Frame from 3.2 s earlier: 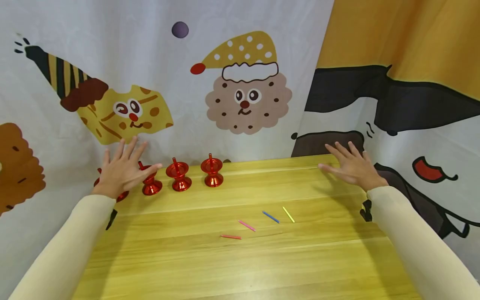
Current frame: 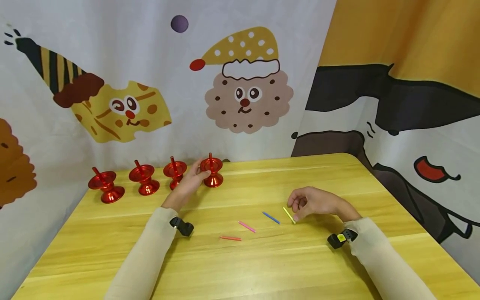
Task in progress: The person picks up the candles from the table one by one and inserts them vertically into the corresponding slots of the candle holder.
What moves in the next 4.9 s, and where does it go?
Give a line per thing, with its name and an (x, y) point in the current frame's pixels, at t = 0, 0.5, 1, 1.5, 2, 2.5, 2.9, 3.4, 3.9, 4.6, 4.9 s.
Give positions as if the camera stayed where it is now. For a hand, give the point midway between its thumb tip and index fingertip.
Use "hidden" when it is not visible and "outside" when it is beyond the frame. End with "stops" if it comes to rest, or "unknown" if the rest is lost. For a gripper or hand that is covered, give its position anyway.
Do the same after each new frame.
red metal candle holder: (212, 172) (215, 172) (219, 174) (221, 175) (223, 176) (224, 176) (226, 177) (230, 177) (233, 181) (243, 188) (245, 187)
thin yellow candle: (289, 215) (289, 215) (288, 214) (287, 214) (287, 214) (287, 212) (285, 205) (274, 186) (252, 171) (249, 161) (249, 163)
left hand: (207, 164) (209, 165) (213, 167) (215, 169) (218, 169) (219, 169) (222, 169) (226, 170) (229, 173) (242, 180) (243, 179)
right hand: (294, 214) (294, 216) (293, 217) (292, 218) (293, 216) (294, 215) (292, 210) (278, 193) (253, 179) (249, 167) (249, 167)

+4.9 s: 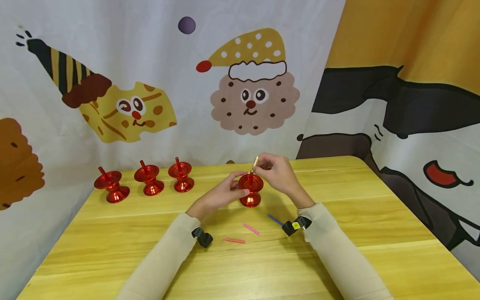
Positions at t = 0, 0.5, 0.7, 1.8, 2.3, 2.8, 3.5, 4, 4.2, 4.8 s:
left hand: (248, 181) (250, 181) (250, 181) (251, 180) (250, 180) (251, 179) (250, 179) (250, 179) (250, 179) (236, 171)
right hand: (254, 169) (256, 169) (256, 169) (256, 169) (256, 169) (254, 165) (254, 166) (256, 167) (261, 166) (273, 200)

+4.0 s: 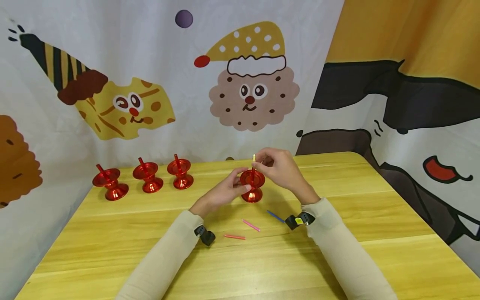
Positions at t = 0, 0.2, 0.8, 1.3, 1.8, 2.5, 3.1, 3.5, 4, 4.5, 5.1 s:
red metal candle holder: (181, 173) (181, 173) (181, 173) (181, 173) (181, 173) (182, 174) (188, 174) (191, 175) (194, 175) (199, 178) (208, 183)
thin blue candle: (275, 216) (275, 216) (275, 216) (275, 216) (274, 216) (274, 216) (273, 216) (272, 216) (272, 214) (266, 210) (254, 199)
left hand: (250, 176) (250, 176) (236, 168) (191, 151) (176, 154) (180, 161) (187, 163) (190, 165) (194, 165) (199, 168) (210, 173)
right hand: (255, 164) (260, 163) (272, 197) (274, 216) (275, 219) (278, 221) (278, 222) (279, 222) (279, 220) (272, 216) (257, 205)

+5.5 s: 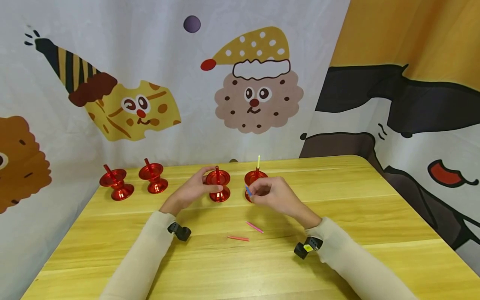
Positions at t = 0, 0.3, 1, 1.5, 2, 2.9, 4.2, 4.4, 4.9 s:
red metal candle holder: (218, 185) (221, 186) (224, 187) (225, 187) (225, 187) stops
thin blue candle: (248, 192) (242, 181) (227, 160) (225, 160) (224, 163) stops
left hand: (221, 177) (224, 178) (226, 179) (227, 179) (228, 179) (230, 180) (187, 166) (161, 166) (146, 172)
right hand: (252, 198) (243, 188) (226, 165) (224, 163) (224, 165) (247, 205) (259, 231) stops

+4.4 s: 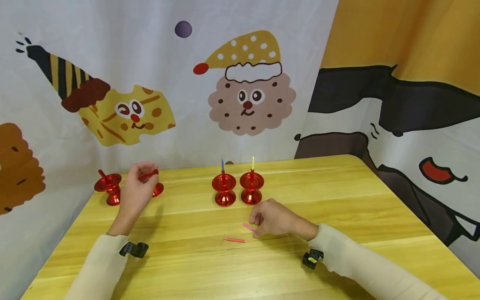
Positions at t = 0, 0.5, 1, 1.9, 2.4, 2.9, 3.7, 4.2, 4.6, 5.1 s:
red metal candle holder: (151, 182) (151, 182) (150, 181) (156, 183) (161, 185) (169, 187) (181, 190) (188, 191) (190, 192) (192, 192)
thin pink candle: (249, 227) (249, 228) (249, 228) (248, 228) (247, 229) (246, 227) (221, 202) (212, 186) (202, 176) (194, 165)
left hand: (155, 169) (141, 175) (143, 175) (150, 175) (157, 176) (167, 179) (182, 182) (190, 182) (194, 183) (198, 184)
right hand: (255, 233) (255, 233) (256, 233) (256, 233) (255, 233) (255, 229) (228, 209) (213, 195) (201, 183) (192, 170)

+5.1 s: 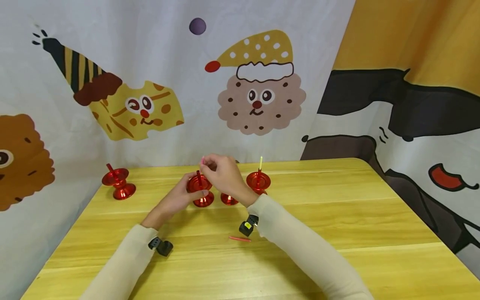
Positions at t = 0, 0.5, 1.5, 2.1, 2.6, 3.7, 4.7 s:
left hand: (205, 181) (204, 181) (205, 181) (205, 181) (204, 181) (205, 180) (98, 149)
right hand: (201, 168) (198, 168) (196, 169) (196, 169) (198, 171) (243, 235) (243, 241)

